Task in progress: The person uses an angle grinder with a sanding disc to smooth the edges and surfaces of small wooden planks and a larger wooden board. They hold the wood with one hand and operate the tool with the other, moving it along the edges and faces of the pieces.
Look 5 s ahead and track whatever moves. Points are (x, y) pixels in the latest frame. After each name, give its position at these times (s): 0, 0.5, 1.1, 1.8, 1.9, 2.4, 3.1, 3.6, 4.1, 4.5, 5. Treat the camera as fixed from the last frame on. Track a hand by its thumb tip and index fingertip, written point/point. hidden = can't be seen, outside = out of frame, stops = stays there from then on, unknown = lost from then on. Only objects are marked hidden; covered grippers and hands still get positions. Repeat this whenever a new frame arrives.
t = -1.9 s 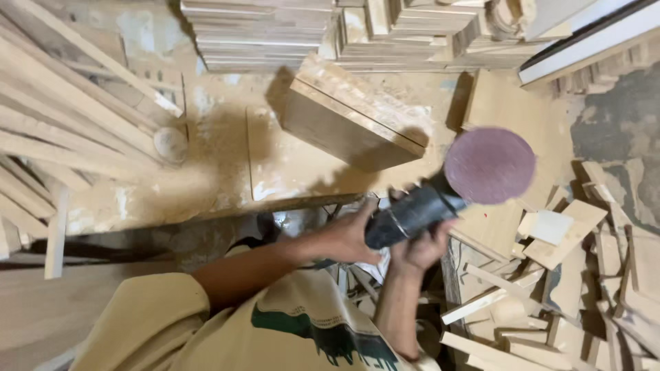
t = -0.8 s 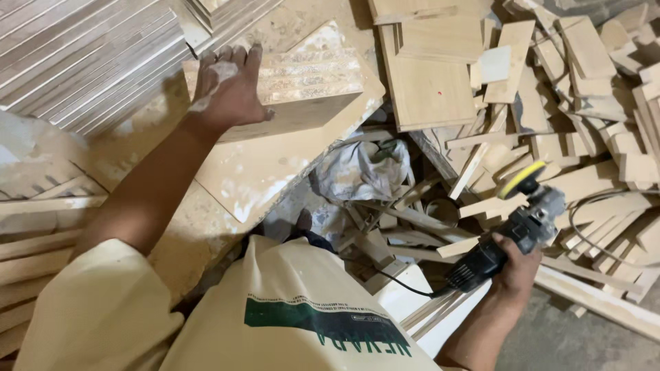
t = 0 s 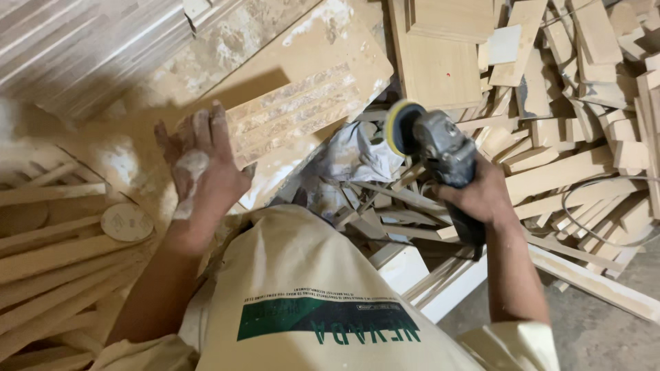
angle grinder with sanding disc: (452, 161) (398, 142) (386, 109) (408, 90) (375, 105) (393, 118) (419, 114) (409, 93) (383, 118) (414, 122) (302, 153)
left hand: (249, 168)/(215, 105) (251, 164)/(221, 113) (251, 159)/(224, 111) (254, 163)/(227, 113) (252, 160)/(225, 110) (260, 161)/(226, 111) (258, 162)/(223, 115) (254, 162)/(225, 112) (257, 160)/(226, 109) (235, 181)/(186, 115) (241, 178)/(198, 125)
right hand: (433, 192)/(454, 168) (395, 182)/(409, 144) (384, 157)/(400, 120) (400, 138)/(417, 104) (378, 152)/(391, 114) (395, 165)/(407, 127) (414, 159)/(429, 127) (402, 140)/(419, 107) (393, 163)/(400, 125) (409, 165)/(426, 131) (324, 196)/(325, 148)

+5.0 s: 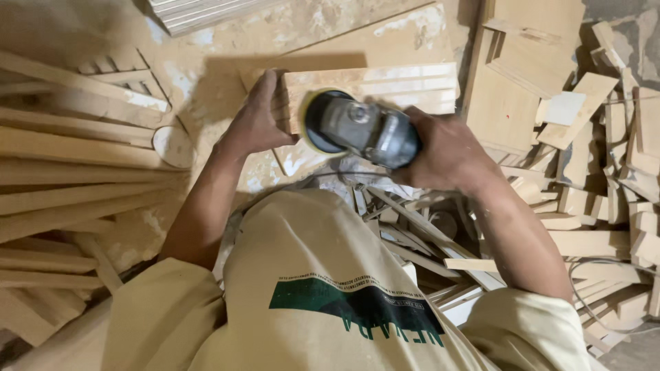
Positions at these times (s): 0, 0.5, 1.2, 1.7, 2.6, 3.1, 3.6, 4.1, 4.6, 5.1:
angle grinder with sanding disc: (384, 136) (366, 121) (418, 102) (398, 146) (406, 125) (489, 114) (432, 155) (437, 117) (517, 121) (457, 226)
stack of small wooden boards: (369, 95) (373, 92) (370, 96) (372, 95) (371, 97) (360, 101) (366, 96) (361, 101) (362, 98) (405, 94)
left hand: (307, 141)/(287, 76) (314, 135)/(300, 88) (305, 141)/(287, 79) (311, 131)/(289, 76) (302, 138)/(279, 74) (303, 142)/(283, 84) (300, 140)/(281, 88) (299, 139)/(280, 87) (301, 141)/(280, 86) (349, 134)/(340, 71)
right hand: (391, 183)/(404, 139) (380, 168)/(391, 123) (419, 151)/(432, 114) (416, 188)/(410, 141) (417, 173)/(421, 126) (467, 152)/(493, 128) (431, 197)/(446, 163) (435, 157)/(452, 126) (495, 159)/(514, 140) (461, 216)/(456, 213)

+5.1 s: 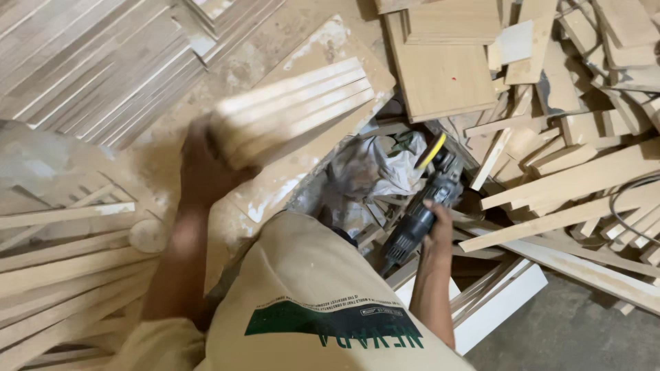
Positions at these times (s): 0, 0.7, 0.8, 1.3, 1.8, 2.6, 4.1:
angle grinder with sanding disc: (428, 206) (452, 197) (458, 182) (424, 134) (392, 123) (374, 137) (419, 121)
stack of small wooden boards: (292, 111) (285, 126) stops
left hand: (259, 167)/(218, 120) (305, 148)/(283, 84) (281, 156)/(249, 94) (276, 157)/(244, 111) (278, 159)/(247, 114) (271, 154)/(246, 110) (259, 173)/(210, 105)
right hand: (425, 195)/(424, 193) (431, 206)/(441, 198) (429, 197)/(445, 182) (420, 177)/(437, 144) (391, 165)/(411, 133) (378, 177)/(391, 136) (417, 158)/(434, 123)

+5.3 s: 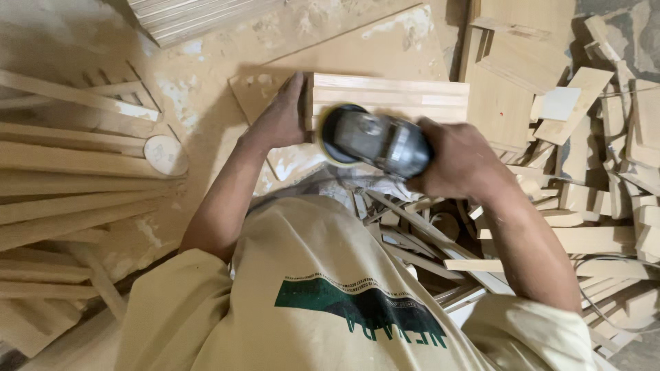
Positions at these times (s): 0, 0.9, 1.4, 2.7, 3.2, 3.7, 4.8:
angle grinder with sanding disc: (398, 147) (500, 133) (446, 156) (452, 238) (477, 214) (498, 165) (487, 99)
stack of small wooden boards: (388, 106) (385, 107) (377, 105) (365, 89) (371, 95) (375, 94) (374, 87)
left hand: (323, 136)/(311, 69) (321, 137)/(310, 78) (317, 141)/(305, 81) (408, 117)/(420, 87) (348, 122)/(342, 43) (345, 124)/(341, 52) (347, 116)/(350, 58)
right hand: (407, 191)/(416, 150) (485, 173)/(501, 138) (445, 194)/(455, 161) (450, 241)/(445, 230) (463, 222)/(466, 208) (489, 194)/(504, 161) (479, 146)/(493, 113)

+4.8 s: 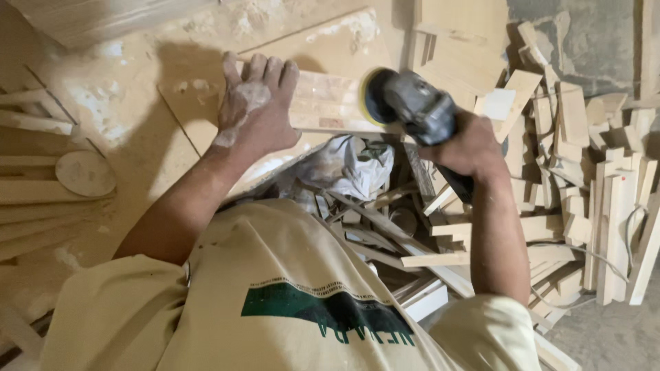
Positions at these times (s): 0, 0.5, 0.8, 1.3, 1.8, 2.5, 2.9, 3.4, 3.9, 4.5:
angle grinder with sanding disc: (428, 113) (436, 142) (432, 118) (440, 138) (451, 156) (351, 124) (373, 113) (314, 124) (317, 137) (407, 132)
left hand: (291, 130)/(291, 71) (294, 131)/(288, 69) (293, 132)/(283, 71) (294, 133)/(280, 68) (294, 133)/(282, 68) (252, 133)/(239, 85) (250, 135)/(240, 82) (260, 135)/(249, 85) (264, 137)/(242, 80) (253, 139)/(238, 78)
right hand: (422, 160)/(434, 126) (427, 178)/(440, 147) (426, 161)/(437, 123) (429, 181)/(444, 144) (439, 191)/(453, 158) (361, 169)/(369, 121) (376, 159)/(385, 112) (340, 173)/(335, 120) (342, 185)/(337, 135) (398, 174)/(412, 142)

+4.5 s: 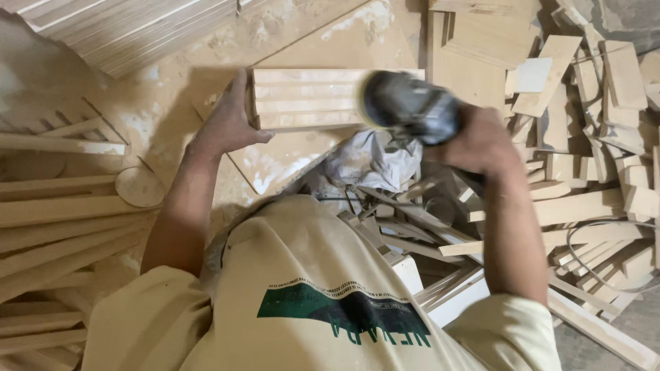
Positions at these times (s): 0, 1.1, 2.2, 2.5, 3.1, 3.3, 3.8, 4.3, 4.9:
angle grinder with sanding disc: (428, 112) (474, 140) (446, 212) (472, 180) (483, 157) (481, 163) (472, 164) (476, 166) (468, 131)
stack of small wooden boards: (337, 99) (332, 101) (315, 95) (324, 97) (328, 98) (329, 100) (330, 98) (330, 104) (328, 104)
left hand: (276, 138)/(257, 82) (267, 140)/(254, 79) (364, 114)/(360, 58) (303, 136)/(265, 68) (291, 133)/(231, 98) (294, 135)/(234, 98) (294, 133)/(237, 101) (288, 141)/(233, 100) (278, 152)/(245, 103)
right hand: (422, 156)/(434, 122) (458, 177)/(478, 156) (440, 213)/(441, 210) (453, 195)/(459, 178) (457, 176)/(471, 169) (456, 178)/(468, 174) (446, 181)/(460, 173) (454, 181)/(468, 170) (457, 164)/(476, 141)

